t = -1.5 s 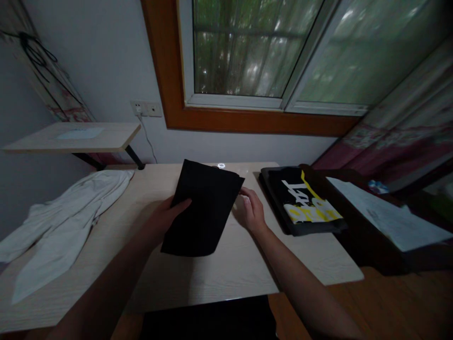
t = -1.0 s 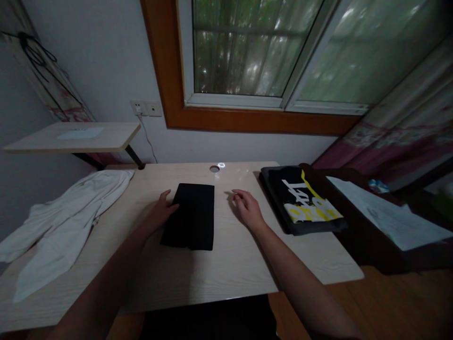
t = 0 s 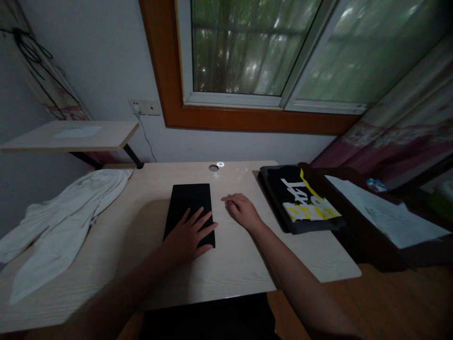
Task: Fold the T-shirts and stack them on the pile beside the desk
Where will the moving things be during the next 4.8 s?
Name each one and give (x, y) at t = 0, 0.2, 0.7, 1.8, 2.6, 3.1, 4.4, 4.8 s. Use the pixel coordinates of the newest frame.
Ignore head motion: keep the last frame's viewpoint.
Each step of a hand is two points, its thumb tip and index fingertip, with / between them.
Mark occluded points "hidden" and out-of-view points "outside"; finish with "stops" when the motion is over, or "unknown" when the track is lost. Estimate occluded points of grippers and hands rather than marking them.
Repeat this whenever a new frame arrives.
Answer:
plain black T-shirt: (190, 215) (190, 216) (192, 221) (200, 223) (201, 221) stops
left hand: (210, 247)/(218, 226) (212, 251)/(220, 231) (193, 222)/(198, 208) (194, 220)/(197, 205) (190, 214)/(188, 199) (188, 214)/(187, 199) (195, 231)/(194, 213) (185, 239)/(189, 219)
right hand: (230, 203)/(222, 200) (230, 203)/(222, 202) (229, 204)/(221, 202) (216, 193)/(216, 184) (213, 190)/(211, 179) (196, 199)/(199, 186) (202, 220)/(200, 204) (224, 222)/(221, 206)

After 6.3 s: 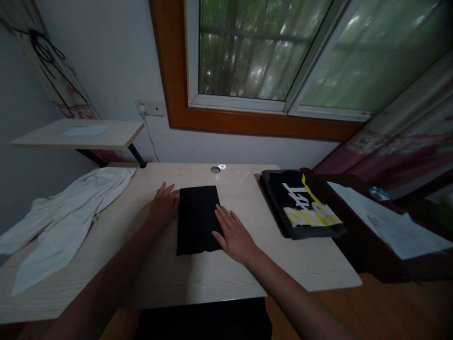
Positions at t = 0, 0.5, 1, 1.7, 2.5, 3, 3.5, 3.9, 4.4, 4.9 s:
plain black T-shirt: (200, 220) (200, 219) (200, 230) (197, 228) (263, 203) (297, 186) (293, 192) (297, 192) stops
left hand: (179, 197)/(180, 192) (191, 198)/(177, 187) (190, 201)/(175, 185) (182, 198)/(178, 182) (181, 197)/(182, 184) (184, 199)/(186, 186) (187, 200)/(190, 190) (188, 202)/(192, 192) (189, 203)/(194, 195) (191, 203)/(195, 198)
right hand: (214, 233)/(214, 211) (216, 233)/(214, 213) (217, 231)/(213, 215) (210, 217)/(203, 216) (268, 185)/(266, 173) (302, 168)/(300, 161) (303, 185)/(300, 177) (315, 187)/(319, 175) unknown

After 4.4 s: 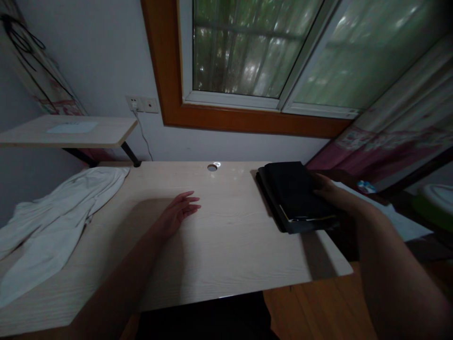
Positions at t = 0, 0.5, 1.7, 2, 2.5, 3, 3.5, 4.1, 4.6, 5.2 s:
left hand: (189, 202)/(192, 193) (190, 202)/(194, 196) (192, 204)/(197, 199) (192, 203)/(197, 199) (192, 204)/(197, 199) (192, 204)/(197, 199) (193, 204)/(197, 199) (191, 204)/(197, 199) (190, 203)/(194, 198) (179, 196)/(181, 194)

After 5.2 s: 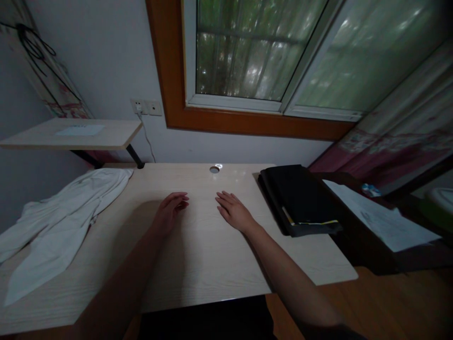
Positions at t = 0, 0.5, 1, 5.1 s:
white T-shirt: (63, 218) (63, 218) hidden (205, 215)
left hand: (182, 198)/(185, 196) (129, 193)/(125, 184) unknown
right hand: (220, 208)/(215, 199) (223, 206)/(216, 201) (224, 206)/(217, 200) (246, 193)/(250, 184)

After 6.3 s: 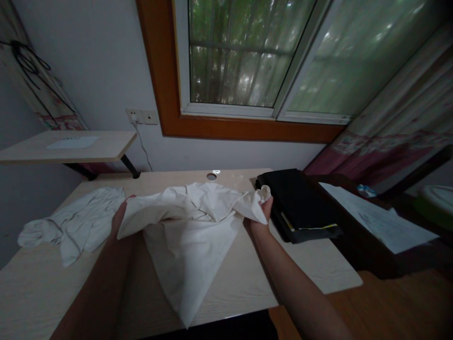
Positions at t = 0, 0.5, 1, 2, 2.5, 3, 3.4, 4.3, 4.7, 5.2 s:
white T-shirt: (194, 236) (190, 237) (189, 238) (190, 242) (190, 242) (197, 243) (197, 242) (194, 242) (195, 232) (204, 248)
left hand: (139, 204)/(136, 199) (128, 200)/(128, 192) (180, 223)/(186, 213) (127, 195)/(126, 191) (111, 198)/(121, 193) (150, 206)/(160, 215) (168, 210)/(171, 207) (157, 208)/(159, 207) (165, 211)/(159, 222) (200, 253)/(188, 266)
right hand: (256, 198)/(258, 190) (238, 199)/(252, 185) (244, 205)/(242, 193) (218, 222)/(219, 215) (238, 202)/(236, 203) (261, 197)/(258, 194) (254, 196)/(253, 193) (212, 230)/(208, 220) (221, 213)/(218, 202) (215, 224)/(214, 204)

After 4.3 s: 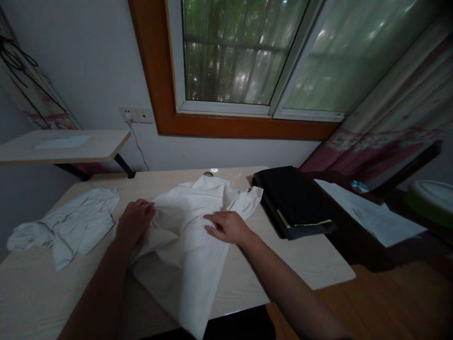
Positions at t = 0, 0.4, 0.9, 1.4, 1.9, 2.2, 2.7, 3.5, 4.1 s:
white T-shirt: (190, 241) (191, 231) (200, 247) (190, 257) (200, 253) (204, 255) (204, 256) (208, 260) (202, 262)
left hand: (152, 208)/(154, 207) (160, 211)/(155, 222) (195, 252)/(184, 265) (172, 215)/(175, 212) (171, 215)/(162, 229) (175, 241)/(172, 258) (167, 209)/(161, 190) (163, 222)/(161, 205) (150, 239)/(150, 221)
right hand: (208, 229)/(204, 218) (216, 212)/(214, 201) (211, 223)/(210, 203) (201, 244)/(193, 224) (218, 215)/(213, 204) (220, 213)/(219, 203) (223, 210)/(223, 213) (243, 226)/(235, 216) (236, 232)/(229, 218)

